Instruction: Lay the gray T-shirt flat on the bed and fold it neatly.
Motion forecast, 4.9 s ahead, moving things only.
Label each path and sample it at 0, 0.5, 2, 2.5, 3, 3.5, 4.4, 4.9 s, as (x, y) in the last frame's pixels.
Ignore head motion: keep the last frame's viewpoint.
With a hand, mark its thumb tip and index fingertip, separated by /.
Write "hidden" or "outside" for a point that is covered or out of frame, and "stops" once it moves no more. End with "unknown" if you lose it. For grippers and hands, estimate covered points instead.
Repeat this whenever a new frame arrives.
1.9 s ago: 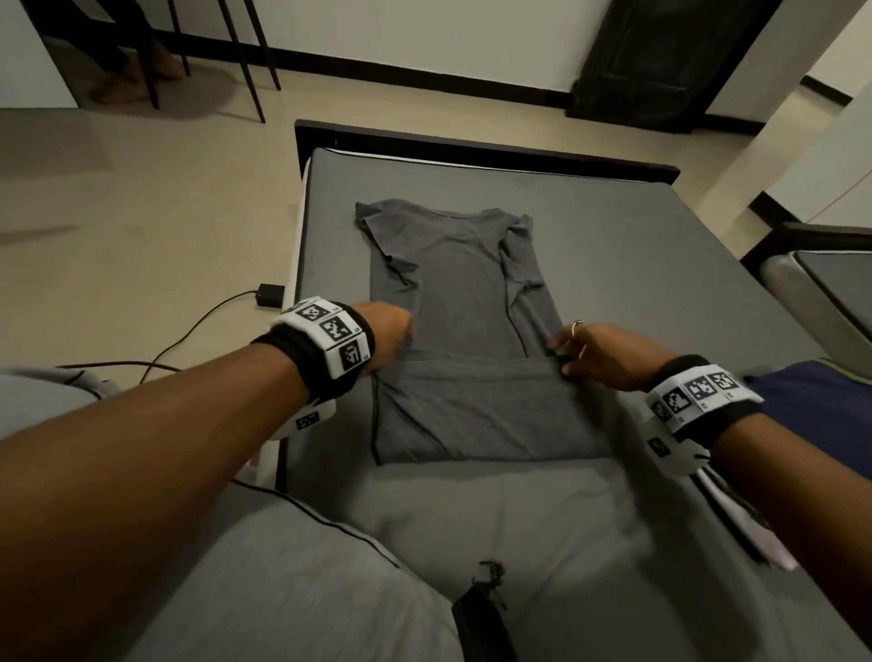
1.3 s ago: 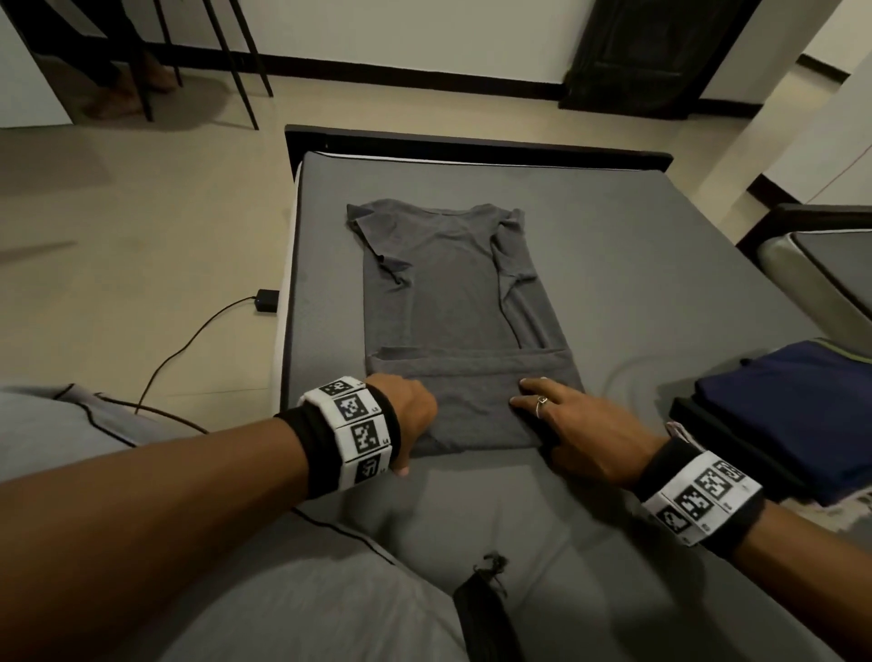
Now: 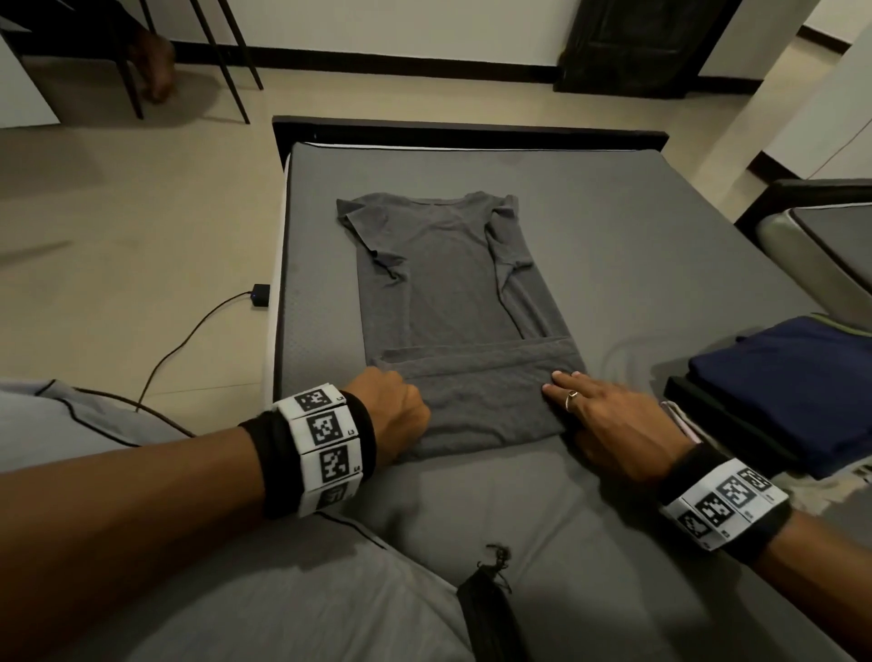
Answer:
left hand: (400, 446)/(404, 415) (414, 410)/(422, 378) (372, 248)/(357, 257) (454, 323)/(447, 292) (425, 294)/(391, 234) (424, 412)/(442, 313) (434, 390)/(424, 378) (378, 400)/(415, 342)
right hand: (567, 424)/(543, 376) (547, 419)/(521, 356) (530, 247)/(518, 251) (450, 323)/(449, 281) (476, 297)/(495, 252) (507, 360)/(520, 295) (544, 322)/(553, 295) (477, 344)/(480, 322)

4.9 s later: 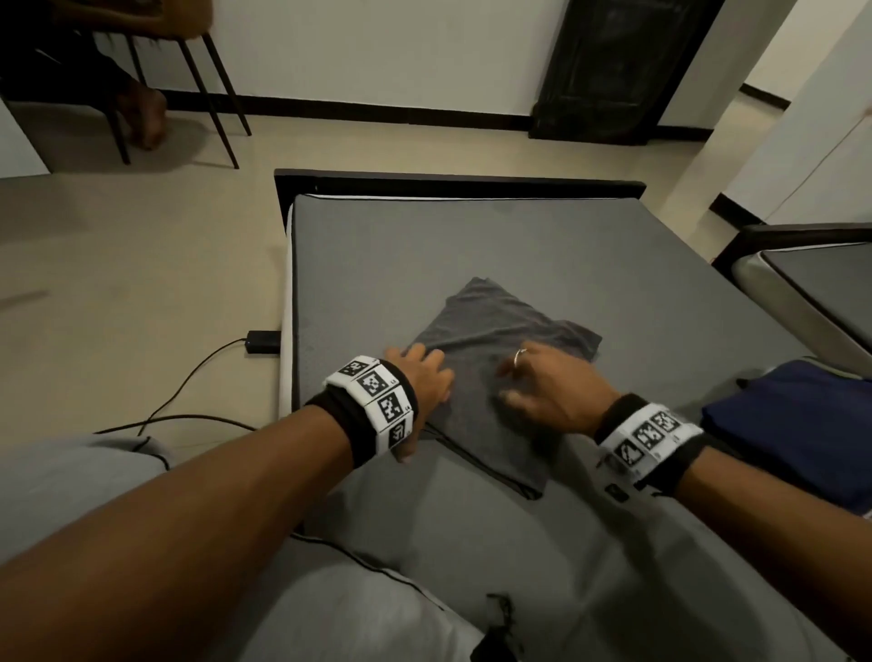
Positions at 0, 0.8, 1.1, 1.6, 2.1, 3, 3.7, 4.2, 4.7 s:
gray T-shirt: (490, 375) (504, 361) (484, 409) (486, 415) (481, 393) (487, 397) (475, 412) (485, 406) (533, 379)
left hand: (402, 461)/(435, 397) (445, 397)/(454, 392) (462, 433)/(458, 447) (481, 360)/(453, 351) (497, 401)/(515, 338) (491, 463)/(513, 394) (443, 375)/(410, 396) (480, 401)/(456, 396) (504, 382)/(506, 382)
right hand: (501, 400)/(500, 375) (491, 428)/(494, 411) (544, 472)/(547, 468) (548, 372)/(533, 371) (489, 417)/(479, 389) (517, 379)/(523, 365) (504, 367)/(525, 369) (500, 370)/(508, 365) (588, 350)/(579, 334)

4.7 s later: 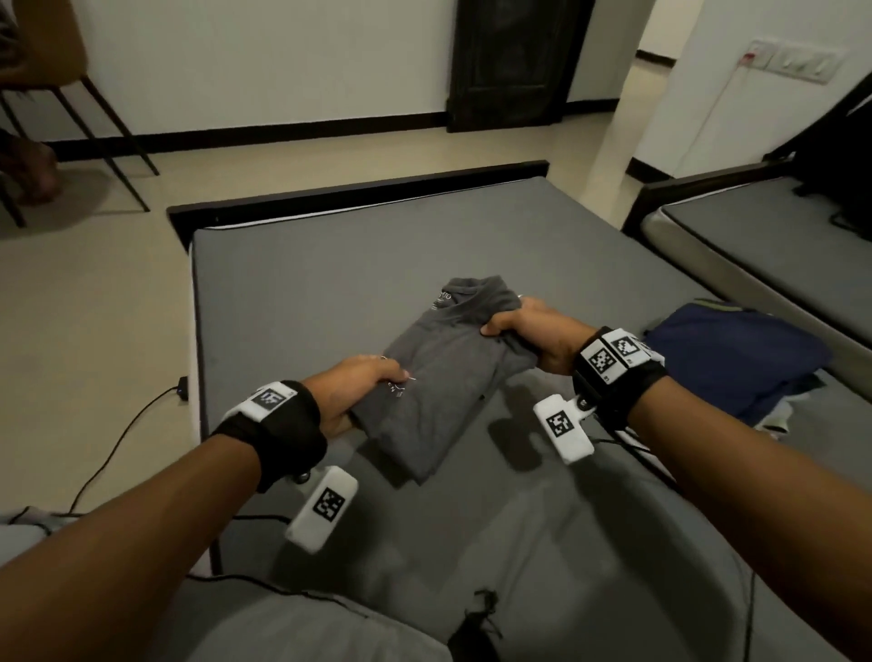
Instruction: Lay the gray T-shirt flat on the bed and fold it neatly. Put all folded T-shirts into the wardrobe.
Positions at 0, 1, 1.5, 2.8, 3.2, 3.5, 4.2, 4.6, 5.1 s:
gray T-shirt: (444, 371) (721, 353) (703, 356) (644, 354) (473, 312) (250, 309) outside outside hidden
stack of folded T-shirts: (736, 362) (736, 362) (736, 362) (635, 419) (469, 387) (248, 407) outside outside hidden
left hand: (407, 381)/(413, 381) (649, 345)/(661, 315) (749, 446)/(741, 387) (597, 352)/(607, 379) (407, 310)/(423, 335) (109, 325)/(177, 356) unknown
right hand: (487, 334)/(476, 320) (775, 310)/(788, 267) (730, 346)/(707, 325) (719, 355)/(682, 367) (548, 302)/(519, 315) (349, 277)/(324, 296) outside outside outside

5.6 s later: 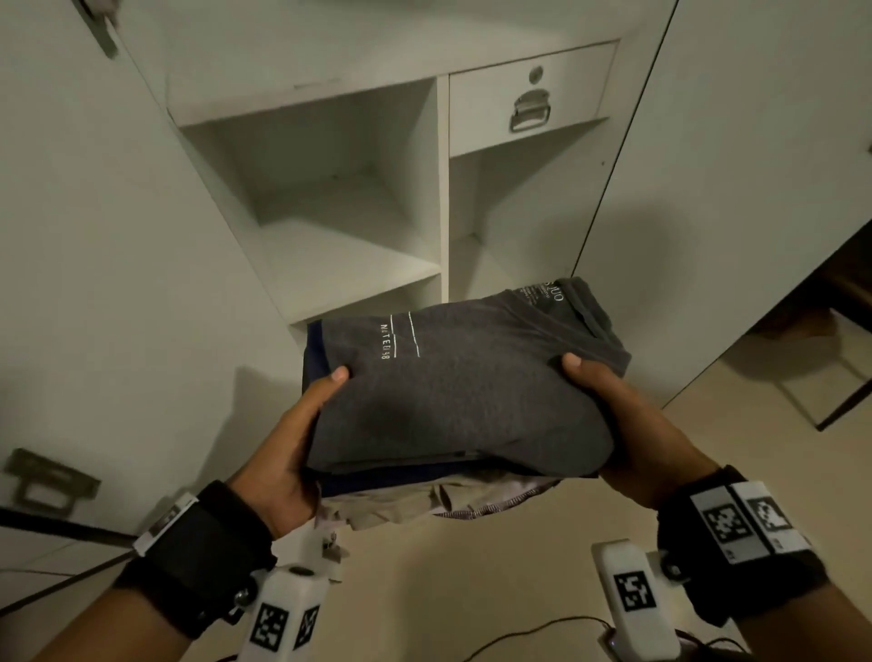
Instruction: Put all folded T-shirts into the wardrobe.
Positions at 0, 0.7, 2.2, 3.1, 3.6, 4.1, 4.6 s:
gray T-shirt: (461, 385) (398, 201) outside outside outside outside outside
stack of folded T-shirts: (443, 478) (376, 315) outside outside outside (530, 7) (516, 10)
left hand: (344, 376)/(378, 379) (245, 219)/(301, 230) outside outside outside outside outside
right hand: (558, 365)/(531, 360) (510, 96)/(503, 184) outside outside (527, 29)/outside (527, 8)/outside (520, 4)/outside

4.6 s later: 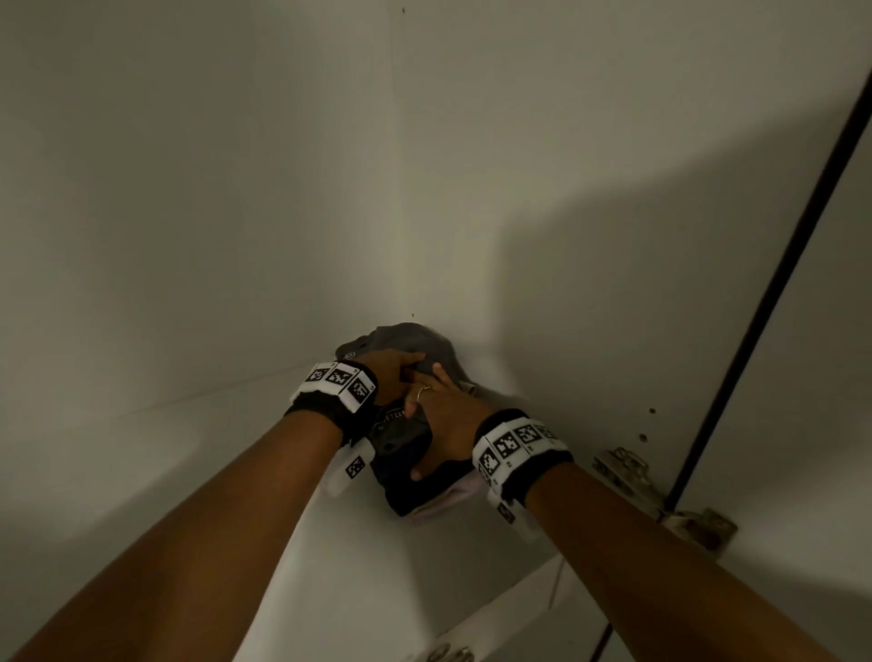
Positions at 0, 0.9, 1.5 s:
gray T-shirt: (406, 385) (386, 343) (383, 333)
stack of folded T-shirts: (416, 467) (400, 411) (397, 408)
left hand: (415, 384)/(419, 352) (392, 341)/(396, 322) (398, 351)/(396, 328)
right hand: (416, 482)/(408, 416) (397, 416)/(390, 368) (377, 417)/(374, 344)

